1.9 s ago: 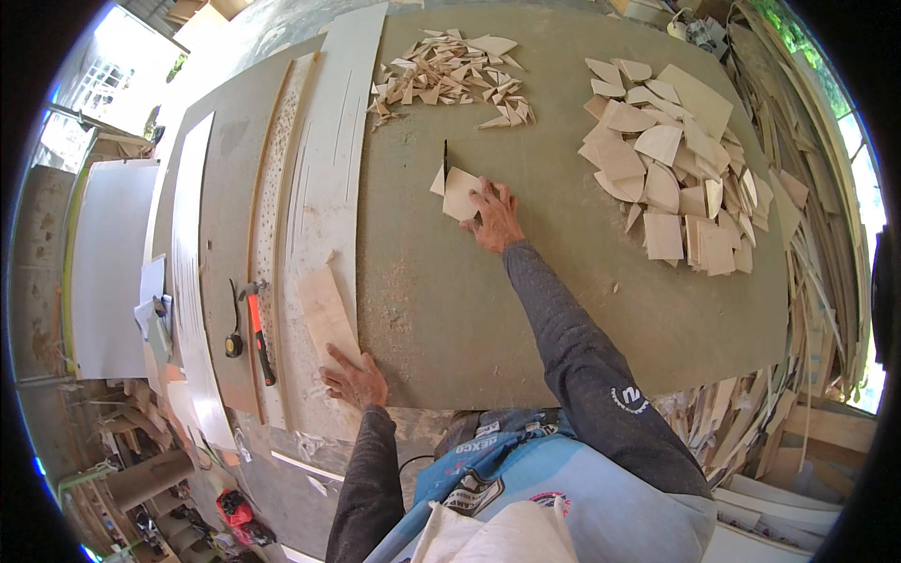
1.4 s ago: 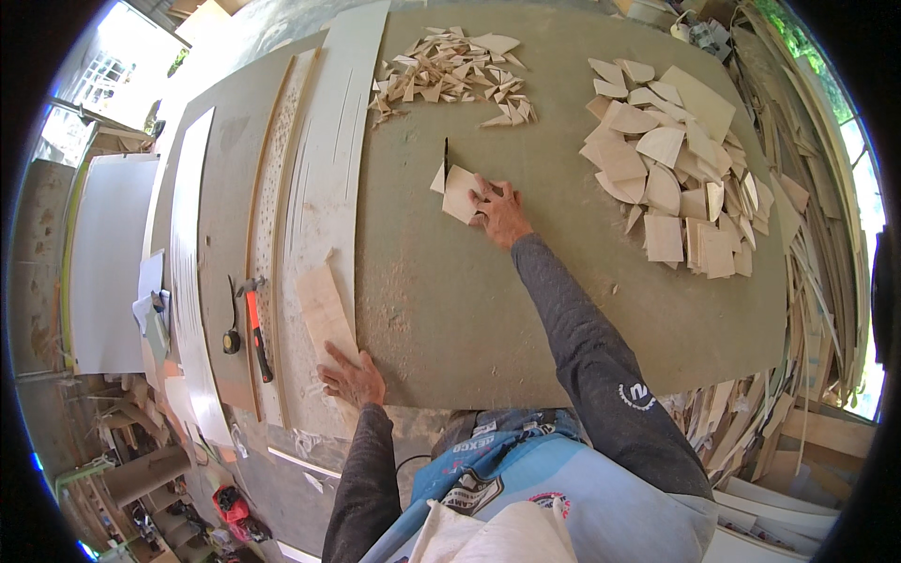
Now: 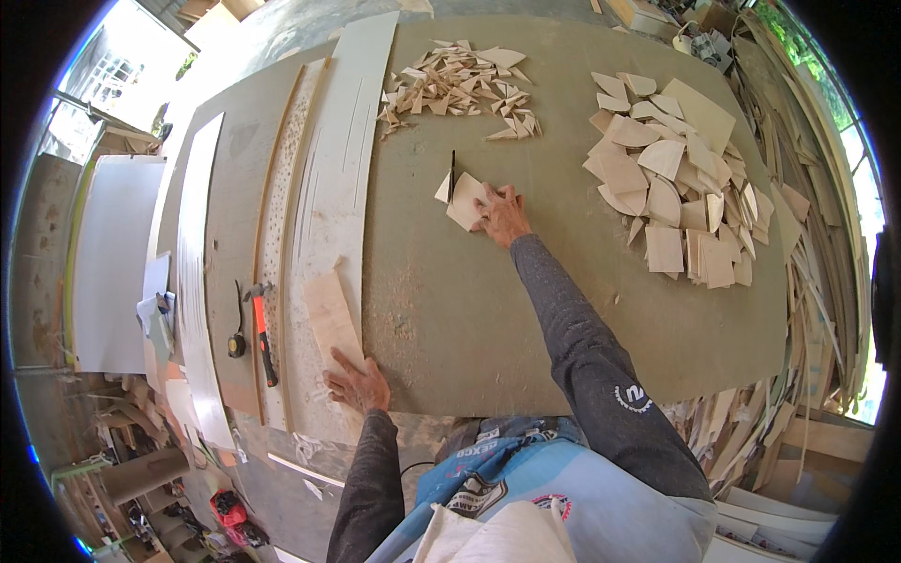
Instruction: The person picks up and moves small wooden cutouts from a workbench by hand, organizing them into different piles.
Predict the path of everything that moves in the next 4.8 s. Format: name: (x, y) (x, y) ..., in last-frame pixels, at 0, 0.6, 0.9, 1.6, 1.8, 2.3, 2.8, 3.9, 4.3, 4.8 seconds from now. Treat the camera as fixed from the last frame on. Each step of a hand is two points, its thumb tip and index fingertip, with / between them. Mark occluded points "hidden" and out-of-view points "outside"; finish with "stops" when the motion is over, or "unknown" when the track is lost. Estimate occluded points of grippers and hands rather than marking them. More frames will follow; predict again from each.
right hand: (472, 228)/(475, 206) (474, 228)/(475, 209) (475, 226)/(474, 207) (476, 220)/(475, 204) (476, 219)/(474, 203) (473, 208)/(473, 193) (472, 223)/(475, 205) (474, 218)/(474, 203) stops

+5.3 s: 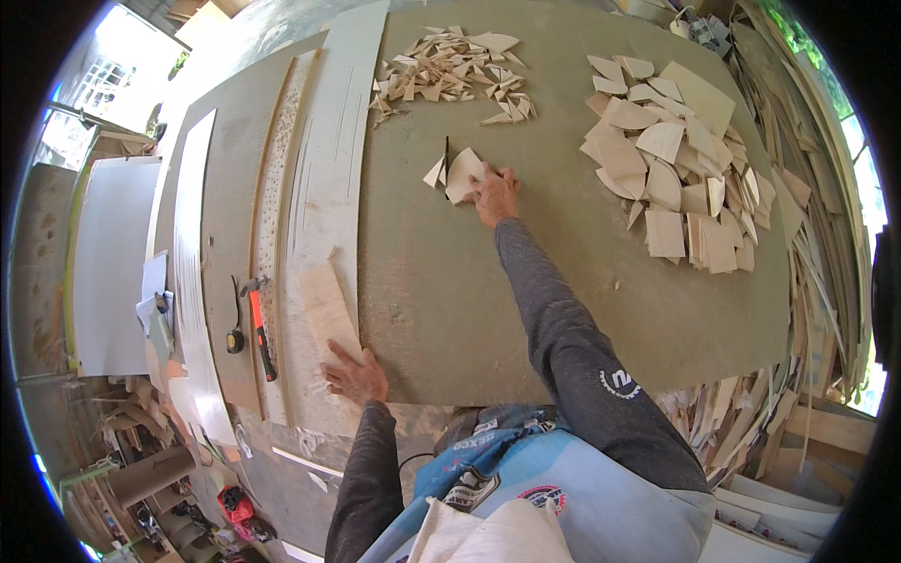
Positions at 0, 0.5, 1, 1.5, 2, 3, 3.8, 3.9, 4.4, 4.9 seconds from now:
quarter-circle plywood cutout: (465, 176) (464, 179) (465, 181) (465, 174) (466, 175) (468, 172) (467, 171) (467, 169) (468, 160) (533, 157)
long rectangular plywood board: (329, 315) (329, 315) (329, 315) (329, 315) (329, 315) (329, 315) (329, 315) (329, 315) (328, 320) (354, 296)
right hand: (468, 198)/(469, 184) (468, 202)/(469, 187) (465, 200)/(469, 189) (464, 198)/(469, 186) (467, 198)/(469, 187) (464, 195)/(470, 181) (463, 194)/(470, 182) (462, 191)/(470, 181) (463, 177)/(474, 170) (527, 175)/(537, 169)

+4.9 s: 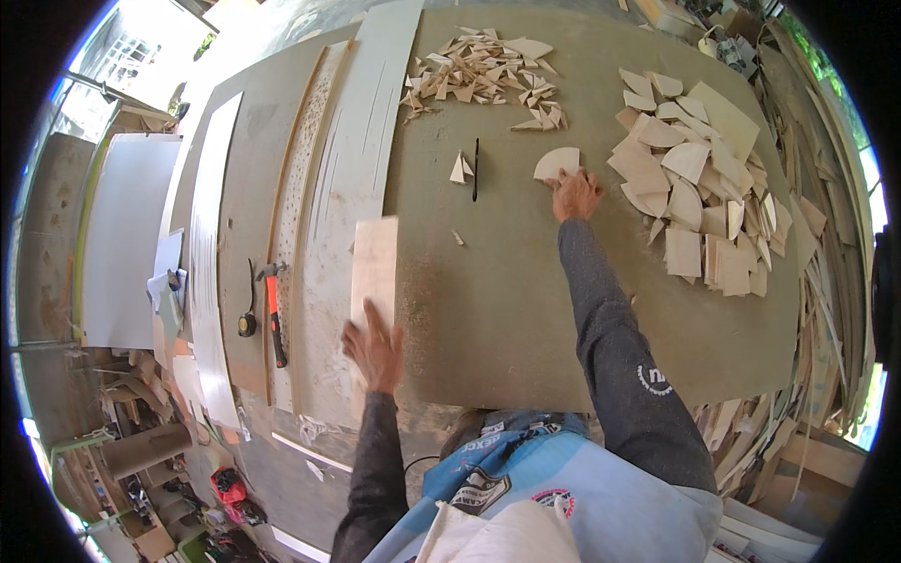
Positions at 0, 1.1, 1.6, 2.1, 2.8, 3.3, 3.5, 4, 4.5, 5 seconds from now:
quarter-circle plywood cutout: (559, 165) (579, 219) (573, 218) (567, 223) hidden hidden hidden hidden hidden hidden
long rectangular plywood board: (373, 289) (381, 289) (398, 461) (436, 528) (365, 440) (353, 329) (352, 326) (349, 311) stops
square plywood piece: (734, 269) (734, 269) (734, 269) (734, 269) (734, 269) (734, 269) (728, 264) (752, 271) (567, 266) (558, 260)
small triangular wood offcut: (458, 170) (458, 256) hidden hidden hidden hidden hidden hidden hidden hidden
left hand: (398, 328)/(367, 302) (402, 313)/(389, 270) (410, 486)/(394, 448) (452, 527)/(427, 526) (403, 452)/(367, 454) (375, 358)/(344, 343) (373, 354)/(341, 338) (370, 339)/(339, 326) (372, 329)/(339, 324) (373, 331)/(336, 328)
right hand: (551, 182)/(562, 176) (572, 243)/(576, 230) (573, 240)/(575, 229) (573, 218)/(583, 202) (640, 228)/(674, 190) (718, 264)/(743, 237) (707, 279)/(729, 238) (721, 263)/(741, 261) (550, 302)/(549, 305) (558, 261)/(593, 231)

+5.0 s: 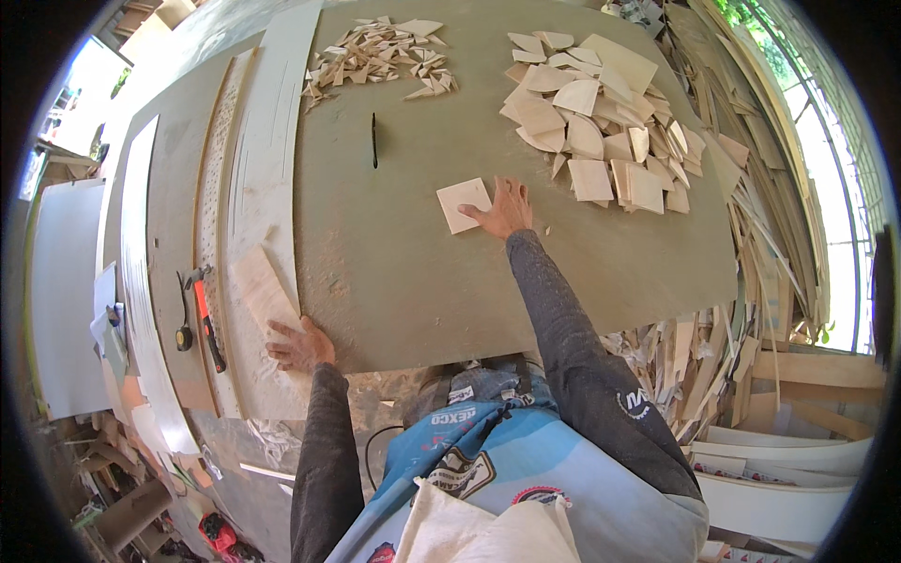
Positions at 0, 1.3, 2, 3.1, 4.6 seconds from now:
square plywood piece: (465, 205) (394, 189) (398, 180) stops
right hand: (468, 211)/(499, 178) (406, 217)/(404, 180) (408, 206)/(402, 174) stops

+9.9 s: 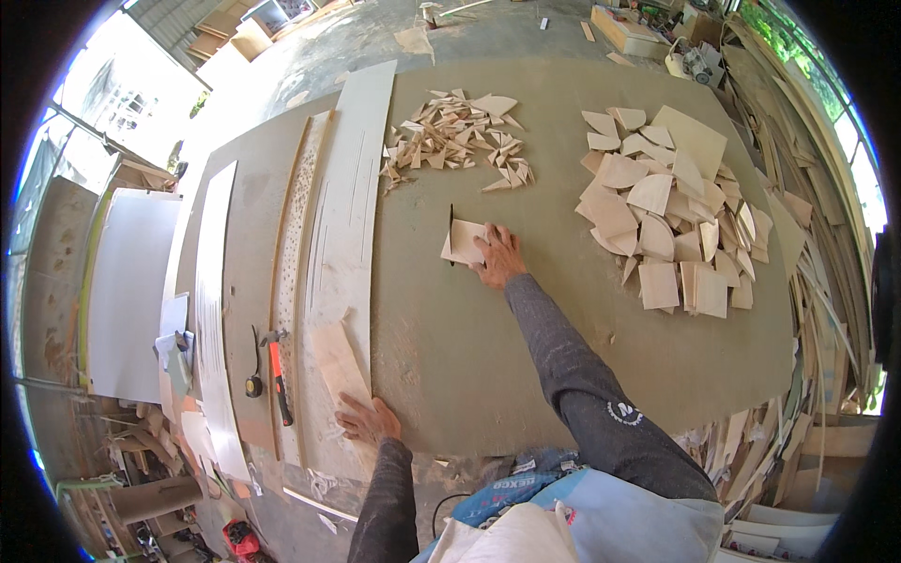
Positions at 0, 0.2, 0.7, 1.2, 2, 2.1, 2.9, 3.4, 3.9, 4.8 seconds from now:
square plywood piece: (467, 243) (467, 242) (468, 246) (471, 266) (469, 258) (471, 263) (469, 258) (472, 271) (473, 266) (469, 261)
right hand: (474, 268)/(478, 239) (474, 266)/(477, 237) (477, 272)/(479, 243) (477, 291)/(479, 262) (472, 285)/(478, 257) (474, 290)/(479, 262) (472, 284)/(476, 256) (476, 298)/(478, 268) (478, 294)/(480, 265) (472, 290)/(477, 262)

